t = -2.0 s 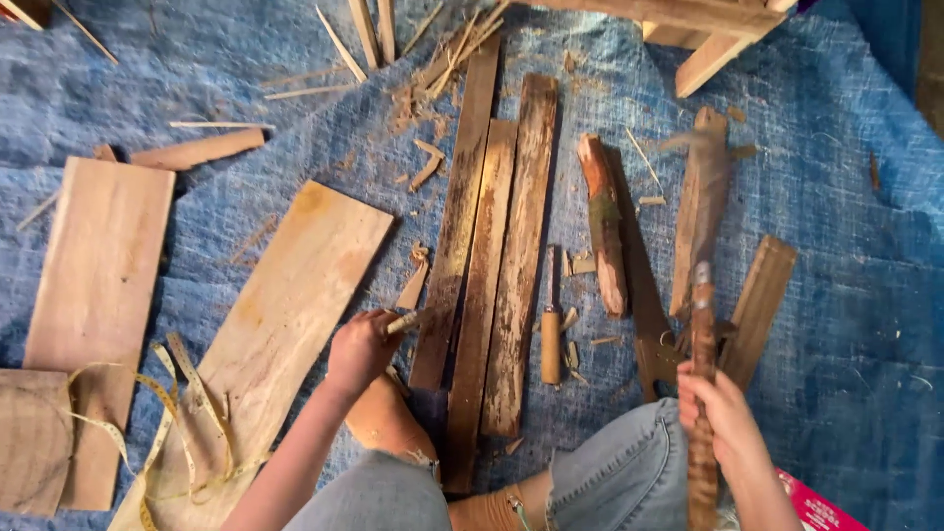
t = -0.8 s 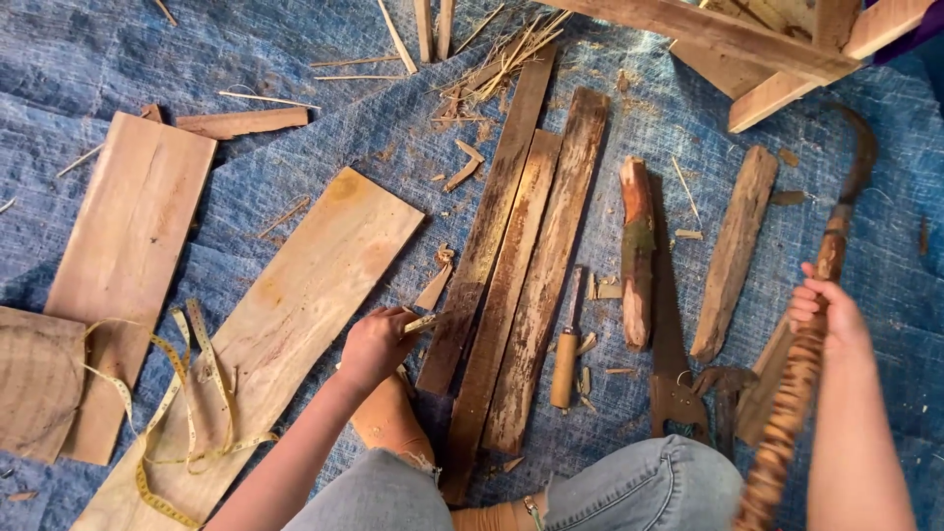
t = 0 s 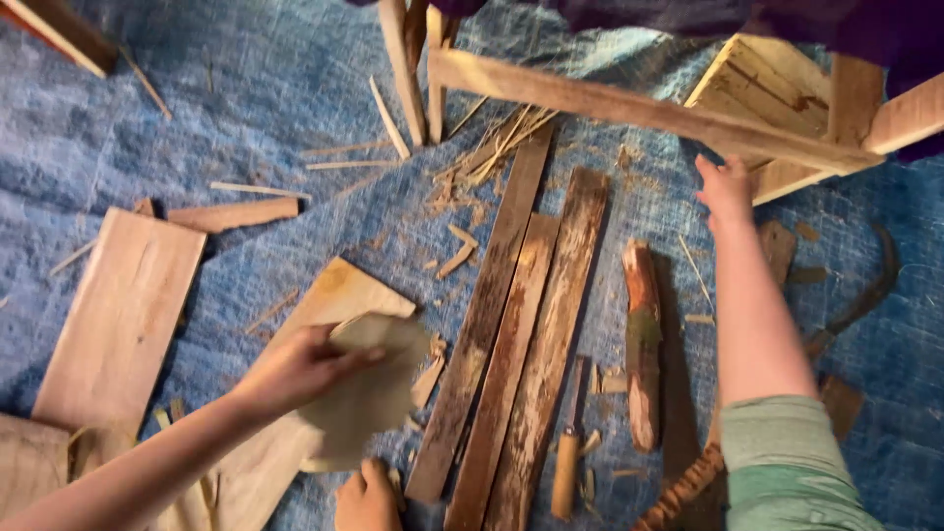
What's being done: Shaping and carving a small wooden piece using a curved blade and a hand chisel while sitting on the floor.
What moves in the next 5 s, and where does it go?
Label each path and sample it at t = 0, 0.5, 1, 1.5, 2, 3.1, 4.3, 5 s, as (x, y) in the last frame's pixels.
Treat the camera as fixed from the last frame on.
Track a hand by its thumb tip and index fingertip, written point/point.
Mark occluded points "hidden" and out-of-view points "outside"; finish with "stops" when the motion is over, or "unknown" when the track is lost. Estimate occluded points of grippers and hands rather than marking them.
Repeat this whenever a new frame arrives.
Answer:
long-handled curved blade: (789, 376) (789, 376) (789, 376) (789, 376) (789, 376) (789, 376) (747, 357) outside
small carved wooden piece: (363, 386) (555, 237) (559, 243) (558, 234) (335, 297) (451, 410) (481, 374) (452, 359)
thick square wooden block: (764, 91) (738, 62) (768, 53) (687, 84) (579, 313) (505, 383) (482, 384) (482, 384)
left hand: (373, 360)/(367, 368) (549, 210)/(526, 217) (556, 215)/(536, 221) (560, 210)/(543, 222) (353, 267)/(328, 263) (452, 381)/(439, 367) (478, 389)/(465, 368) (430, 372)/(425, 357)
right hand: (696, 154)/(729, 158) (749, 105)/(724, 108) (786, 78)/(785, 62) (646, 138)/(657, 127) (544, 368)/(554, 369) (522, 439)/(542, 414) (663, 404)/(660, 405) outside

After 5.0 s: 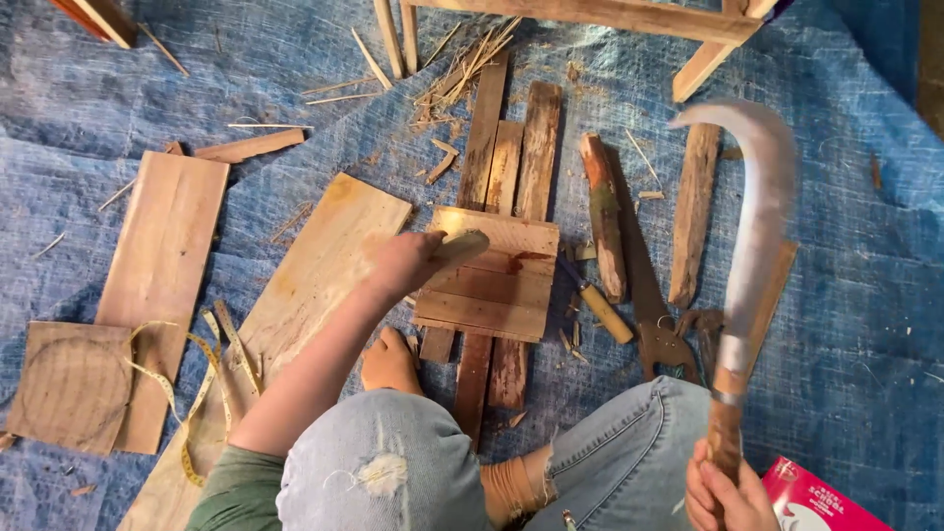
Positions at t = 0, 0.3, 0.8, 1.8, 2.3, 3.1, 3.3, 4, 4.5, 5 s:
long-handled curved blade: (727, 406) (592, 328) (557, 326) (545, 333) (547, 337) (550, 335) (555, 336) stops
small carved wooden piece: (457, 248) (464, 227) (471, 225) stops
left hand: (440, 259)/(435, 250) (450, 233)/(449, 231) (457, 224)/(465, 222) stops
right hand: (703, 467)/(692, 453) (593, 397)/(596, 371) (566, 383)/(559, 365) (546, 355)/(544, 364) (549, 363)/(544, 370) (545, 343)/(540, 350) (550, 348)/(551, 351) (547, 348)/(551, 352) (548, 349)/(551, 351) (553, 350)/(558, 352)

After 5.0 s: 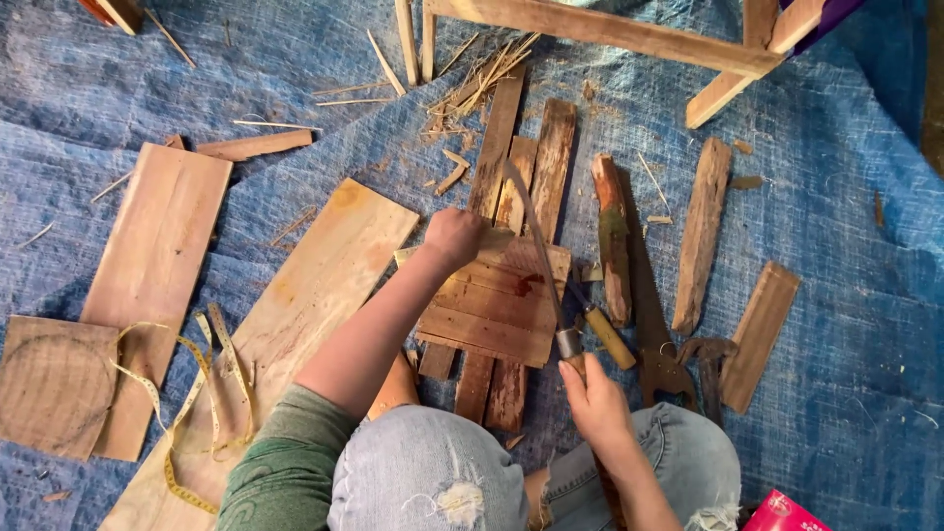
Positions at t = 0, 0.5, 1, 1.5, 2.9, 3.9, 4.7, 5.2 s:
right hand: (566, 371)/(570, 373) (566, 375)/(570, 376) (573, 376)/(581, 374) (565, 375)/(574, 376) (569, 374)/(573, 379) (551, 357)/(555, 360) (560, 353)/(566, 363) (548, 348)/(558, 355)

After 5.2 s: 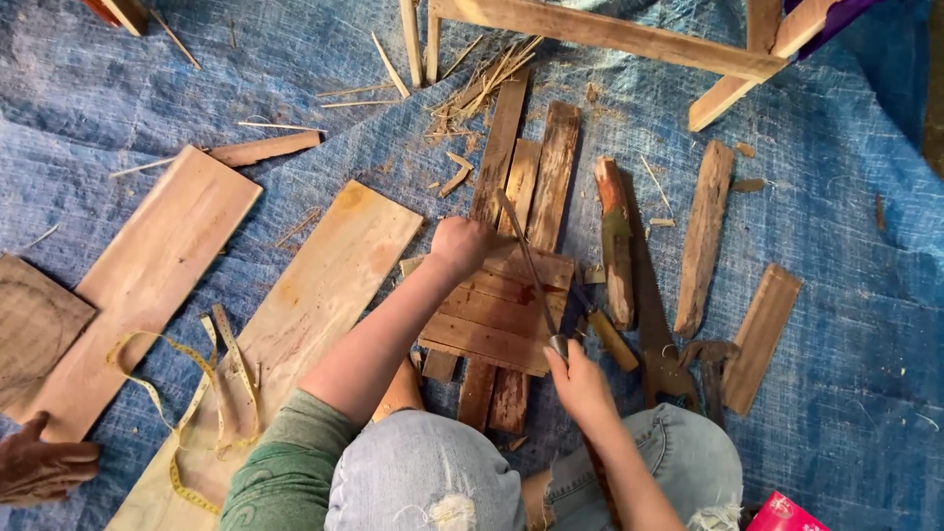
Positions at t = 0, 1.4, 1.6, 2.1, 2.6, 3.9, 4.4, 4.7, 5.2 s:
long-handled curved blade: (563, 358) (564, 365) (573, 364) (576, 363) (571, 367) (580, 362) (584, 361) (565, 368) (563, 367)
right hand: (548, 351)/(558, 359) (553, 360)/(564, 365) (562, 362)/(563, 368) (566, 362)/(568, 367) (559, 358)/(557, 372) (569, 365)/(572, 365) (573, 364)/(579, 363) (555, 365)/(554, 376) (552, 367)/(553, 375)

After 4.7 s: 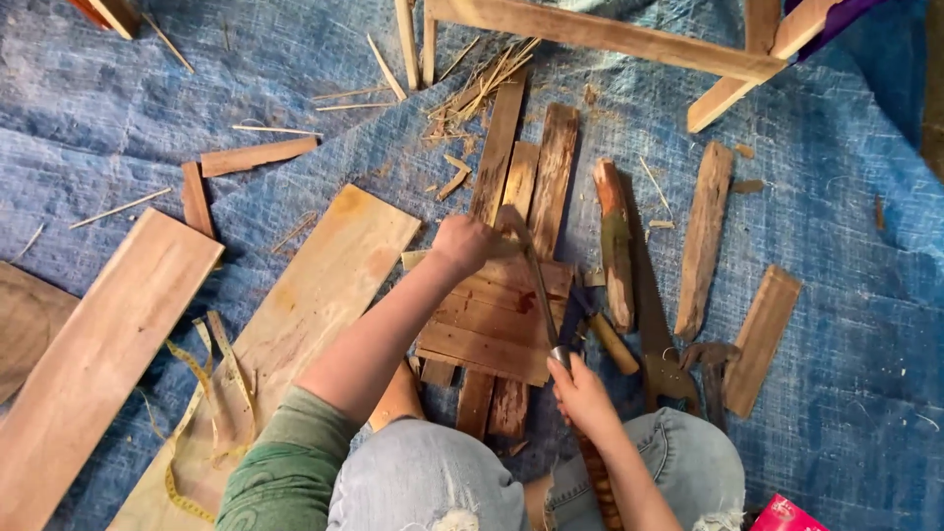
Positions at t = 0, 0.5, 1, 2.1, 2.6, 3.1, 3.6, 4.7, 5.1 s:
left hand: (496, 248)/(484, 251) (481, 246)/(484, 248) (481, 245)/(481, 248) (491, 245)/(482, 248) (493, 249)/(484, 251) (490, 245)/(481, 249) (484, 243)/(483, 248) (479, 250)/(477, 254) (477, 257)/(481, 250)

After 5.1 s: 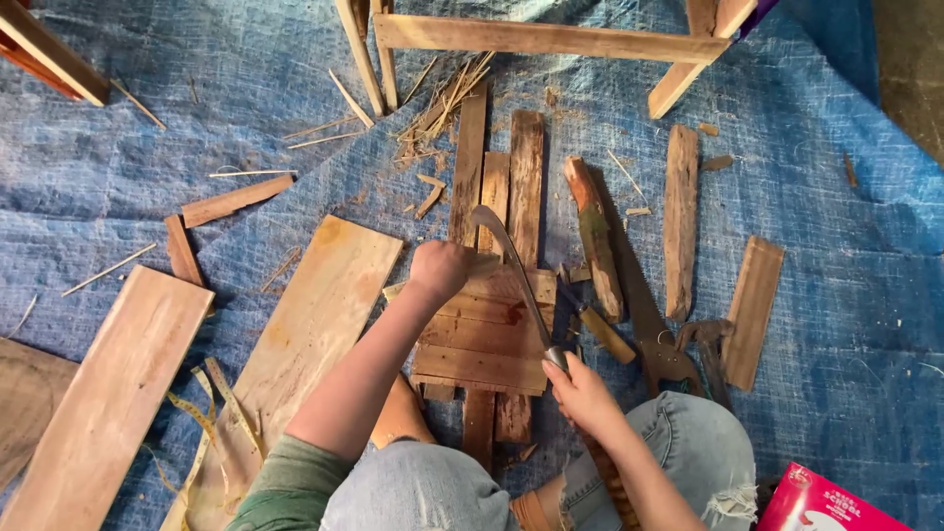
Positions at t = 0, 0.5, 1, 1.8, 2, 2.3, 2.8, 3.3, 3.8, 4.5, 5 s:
left hand: (460, 274)/(463, 266) (495, 271)/(468, 274) (496, 275)/(463, 286) (461, 269)/(459, 272) (466, 275)/(465, 273) (457, 267)/(459, 264) (461, 266)/(459, 271) (452, 271)/(453, 274) stops
right hand: (550, 365)/(552, 379) (549, 367)/(547, 381) (551, 372)/(564, 388) (555, 372)/(564, 378) (538, 373)/(554, 383) (540, 368)/(547, 362) (546, 360)/(555, 355) (546, 353)/(558, 349) (548, 357)/(558, 353) (528, 365)/(541, 357) (525, 362)/(543, 355)

